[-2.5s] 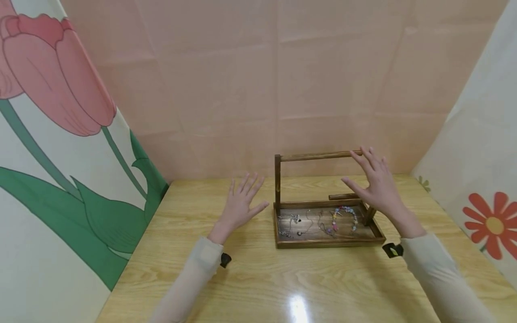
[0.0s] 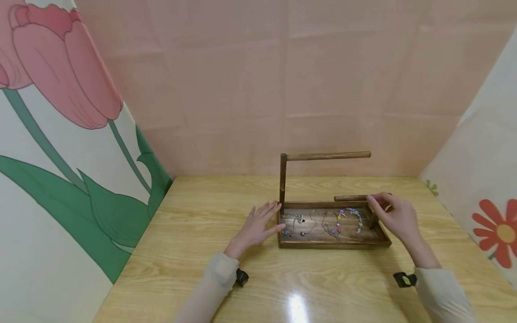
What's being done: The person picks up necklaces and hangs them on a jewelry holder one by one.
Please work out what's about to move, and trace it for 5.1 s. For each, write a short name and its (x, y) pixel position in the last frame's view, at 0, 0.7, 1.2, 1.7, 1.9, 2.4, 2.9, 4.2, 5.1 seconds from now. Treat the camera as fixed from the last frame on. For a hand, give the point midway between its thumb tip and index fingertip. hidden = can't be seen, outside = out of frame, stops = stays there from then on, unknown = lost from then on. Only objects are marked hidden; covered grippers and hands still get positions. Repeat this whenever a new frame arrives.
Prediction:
right hand: (379, 200) (375, 207) (370, 211) (365, 211) (364, 210) (362, 211) (363, 212) (362, 217) (369, 228)

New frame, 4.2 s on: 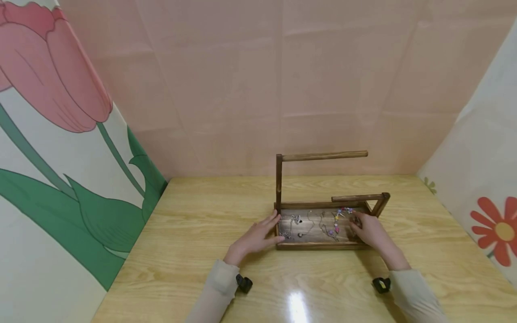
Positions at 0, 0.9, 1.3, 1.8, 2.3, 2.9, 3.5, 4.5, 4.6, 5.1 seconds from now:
right hand: (360, 217) (367, 228) (366, 233) (368, 234) (368, 235) (366, 227) (366, 221) (369, 212) stops

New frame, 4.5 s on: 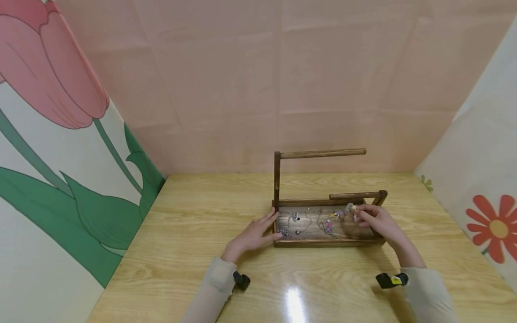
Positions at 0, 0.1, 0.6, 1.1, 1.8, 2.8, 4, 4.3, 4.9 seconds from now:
colorful beaded necklace: (338, 216) (338, 216) (339, 217) (339, 217) (339, 215) (337, 209) (326, 202) (325, 200) (322, 194)
right hand: (366, 210) (366, 210) (363, 212) (362, 212) (363, 208) (357, 198) (347, 187) (345, 184) (340, 176)

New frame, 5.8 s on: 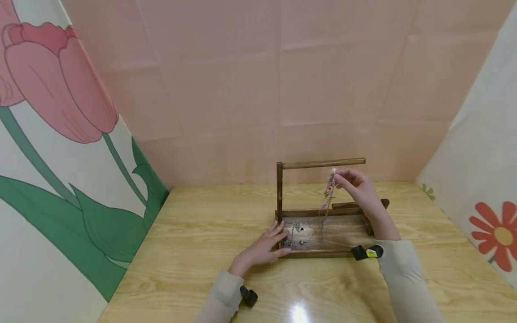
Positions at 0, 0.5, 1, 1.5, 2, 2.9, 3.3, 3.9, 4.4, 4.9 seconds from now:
colorful beaded necklace: (328, 196) (331, 192) (335, 191) (343, 189) (352, 188) (360, 185) (362, 184) (364, 181) (364, 178) (363, 176)
right hand: (345, 177) (348, 174) (353, 172) (361, 170) (370, 169) (380, 165) (383, 164) (384, 161) (383, 156) (382, 155)

